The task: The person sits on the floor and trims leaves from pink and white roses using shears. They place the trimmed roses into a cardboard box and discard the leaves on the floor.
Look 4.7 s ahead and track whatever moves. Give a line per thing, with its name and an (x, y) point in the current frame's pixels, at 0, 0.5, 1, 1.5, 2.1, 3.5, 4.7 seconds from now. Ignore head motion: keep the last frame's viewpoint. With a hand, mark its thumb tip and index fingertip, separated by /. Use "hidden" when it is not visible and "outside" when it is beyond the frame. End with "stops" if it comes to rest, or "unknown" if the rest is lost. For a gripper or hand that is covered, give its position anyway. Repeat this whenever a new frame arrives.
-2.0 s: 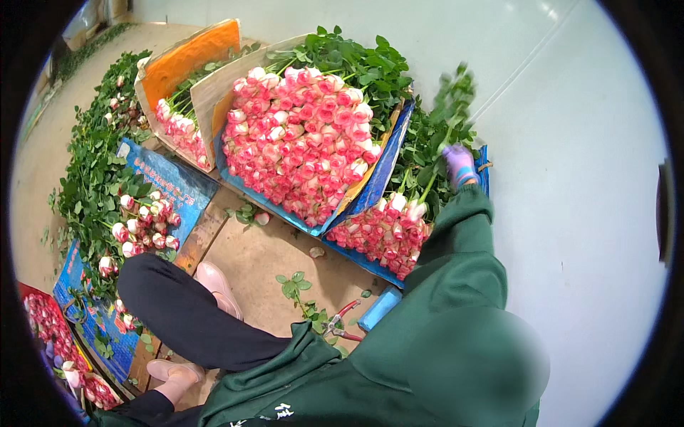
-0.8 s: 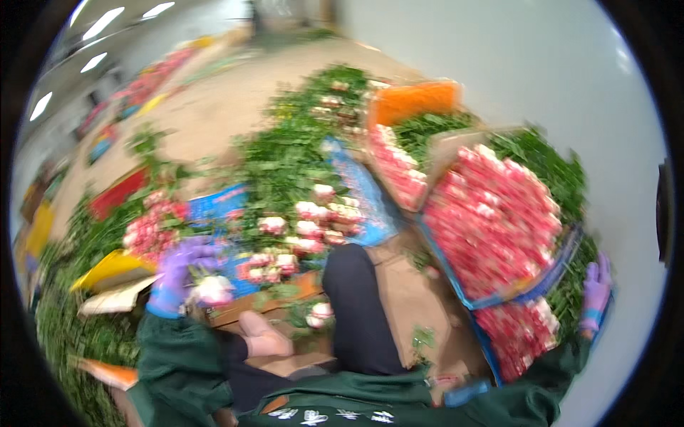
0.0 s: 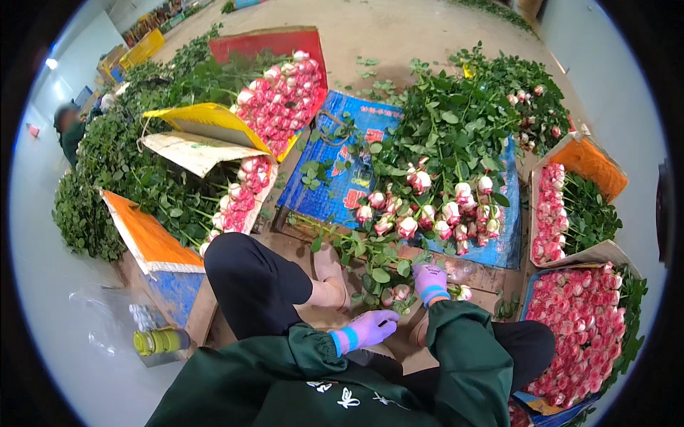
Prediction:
pink and white rose: (379, 256) (369, 252) (365, 246) (630, 204) (630, 297) hidden hidden
pink and white rose: hidden hidden hidden hidden hidden (391, 168) (356, 248)
left hand: (395, 324)/(397, 317) (383, 309)/(386, 306) (378, 303)/(384, 301) (383, 303)/(385, 300) (382, 300)/(384, 299) (422, 226)/(429, 225) (398, 309)/(397, 304)
right hand: (416, 274)/(416, 271) (392, 262)/(392, 264) (394, 257)/(391, 256) (628, 239)/(625, 235) (644, 291)/(650, 288) (462, 176)/(473, 163) (399, 267)/(397, 265)

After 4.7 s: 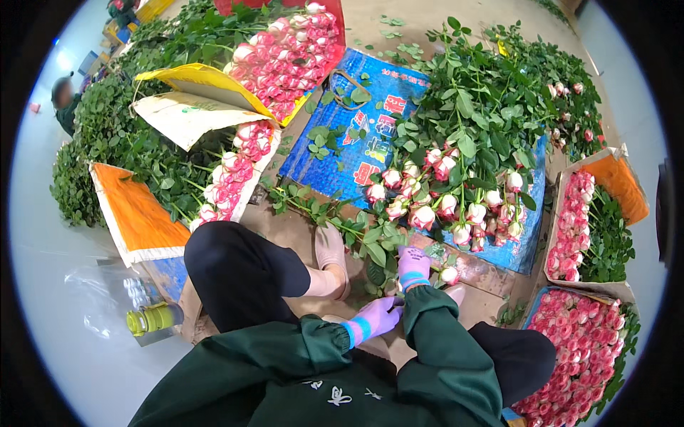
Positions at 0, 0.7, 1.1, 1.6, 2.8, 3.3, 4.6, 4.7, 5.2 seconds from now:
pink and white rose: (361, 232) (374, 238) (421, 189) hidden (631, 332) (631, 320) hidden hidden hidden
pink and white rose: hidden hidden hidden hidden hidden hidden (461, 163) (450, 176) (465, 193)
pink and white rose: hidden hidden hidden hidden hidden hidden (454, 155) (435, 159) (427, 193)
left hand: (400, 308)/(399, 302) (388, 302)/(393, 298) (394, 300)/(398, 297) (386, 291)/(386, 288) (375, 280)/(373, 279) (388, 289)/(391, 291) (427, 229)/(436, 232) (427, 240)/(435, 245) (388, 296)/(405, 294)
right hand: (405, 257)/(404, 254) (403, 252)/(401, 252) (439, 223)/(439, 219) unknown

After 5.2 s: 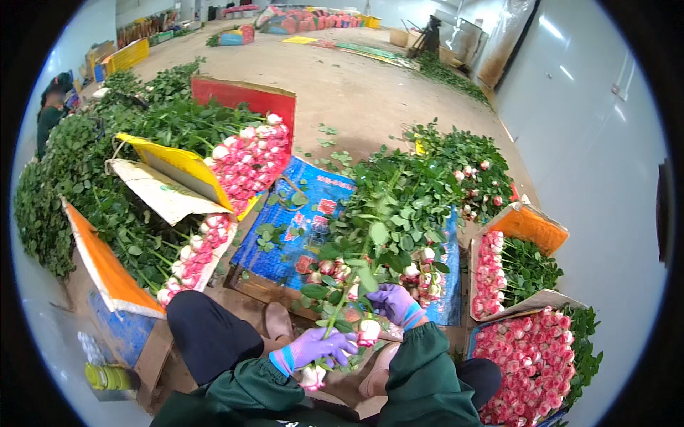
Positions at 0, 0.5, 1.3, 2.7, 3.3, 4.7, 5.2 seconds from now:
pink and white rose: (387, 267) (345, 314) (318, 311) (332, 318) (331, 314) hidden hidden
pink and white rose: (358, 267) (271, 209) (200, 181) (214, 191) (249, 181) (340, 225) (322, 253)
left hand: (340, 340)/(352, 342) (275, 312)/(294, 305) (236, 200)/(242, 193) (240, 195)/(245, 180) (271, 197)/(271, 185) (363, 313)/(360, 308) (372, 358)/(369, 352)
right hand: (369, 292)/(366, 292) (408, 319)/(408, 314) (383, 335)/(381, 333) (361, 324)/(363, 323) (362, 322)/(363, 321) outside/(568, 426) (342, 324)/(344, 310)

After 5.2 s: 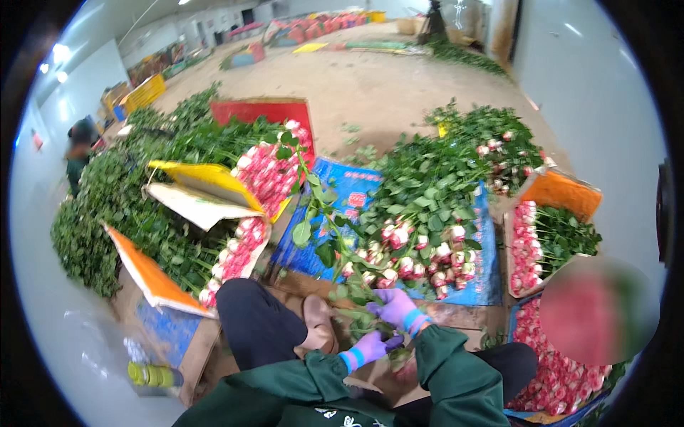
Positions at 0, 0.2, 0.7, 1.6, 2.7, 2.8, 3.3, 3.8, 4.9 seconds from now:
pink and white rose: (344, 243) (345, 276) (345, 304) (356, 309) hidden hidden hidden hidden hidden
pink and white rose: hidden hidden hidden hidden hidden hidden hidden (413, 233) (423, 185)
left hand: (400, 342)/(399, 337) (383, 365)/(383, 356) (373, 353)/(373, 346) (360, 352)/(361, 349) (317, 233)/(324, 229) (311, 225)/(318, 219) (342, 212)/(351, 208) (401, 245)/(394, 236) (401, 219)/(404, 228)
right hand: (366, 308)/(369, 295) (399, 322)/(396, 312) (395, 320)/(394, 320) (384, 315)/(384, 314) unknown

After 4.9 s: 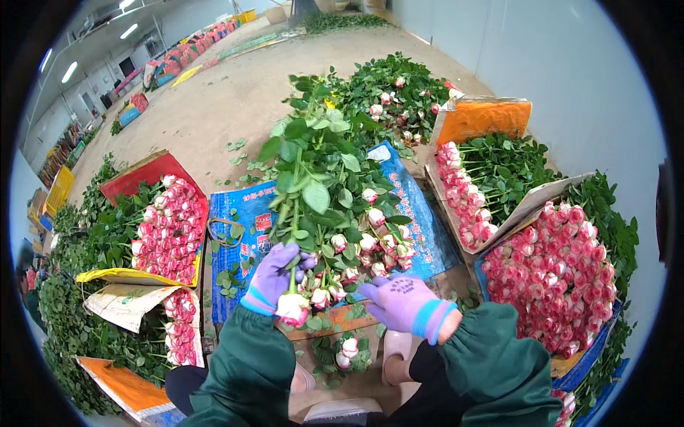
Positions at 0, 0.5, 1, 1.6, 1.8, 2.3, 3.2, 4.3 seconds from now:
pink and white rose: (297, 197) (275, 208) (376, 207) (394, 202) (399, 213) (360, 219) (391, 147) (286, 335)
pink and white rose: hidden (329, 199) (367, 219) (386, 214) (388, 226) (349, 231) (263, 274) (127, 290)
pink and white rose: hidden hidden (297, 230) (298, 209) (269, 176) (262, 212) (246, 279) (120, 298)
left hand: (291, 245)/(302, 251) (269, 243)/(290, 264) (306, 262)/(309, 257) (304, 237)/(306, 238) (280, 213)/(287, 209) (297, 265)/(321, 267) (287, 321)/(294, 316) (136, 288)/(144, 275)
right hand: (375, 306)/(371, 295) (330, 243)/(325, 246) (379, 249)/(371, 242) (406, 234)/(393, 236) (402, 232)/(392, 236) (363, 227)/(357, 232) (378, 229)/(388, 230) (332, 327)/(331, 325)

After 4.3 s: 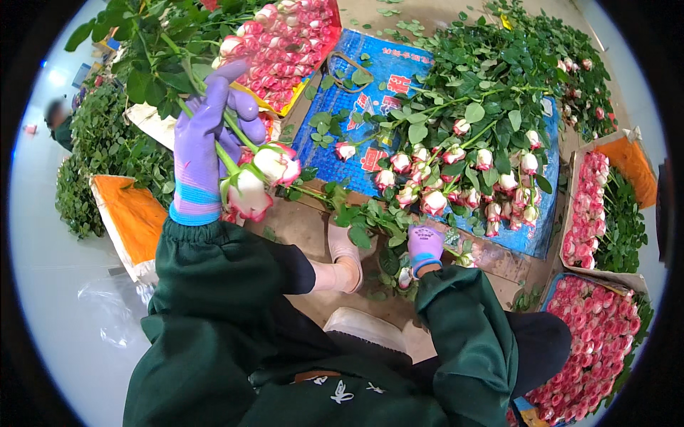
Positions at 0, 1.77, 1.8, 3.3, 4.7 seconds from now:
pink and white rose: (363, 217) (443, 218) (444, 212) (644, 310) hidden
pink and white rose: (198, 85) (423, 209) (423, 203) (645, 291) hidden
pink and white rose: (176, 98) (408, 210) (409, 204) (648, 292) (645, 315)
left hand: (217, 84)/(240, 70) (419, 263)/(435, 247) (420, 264)/(433, 251) (575, 299)/(564, 275) (380, 93)/(383, 100)
right hand: (416, 236)/(415, 234) (441, 209)/(432, 202) (439, 210)/(433, 201) (619, 326)/(621, 319) unknown

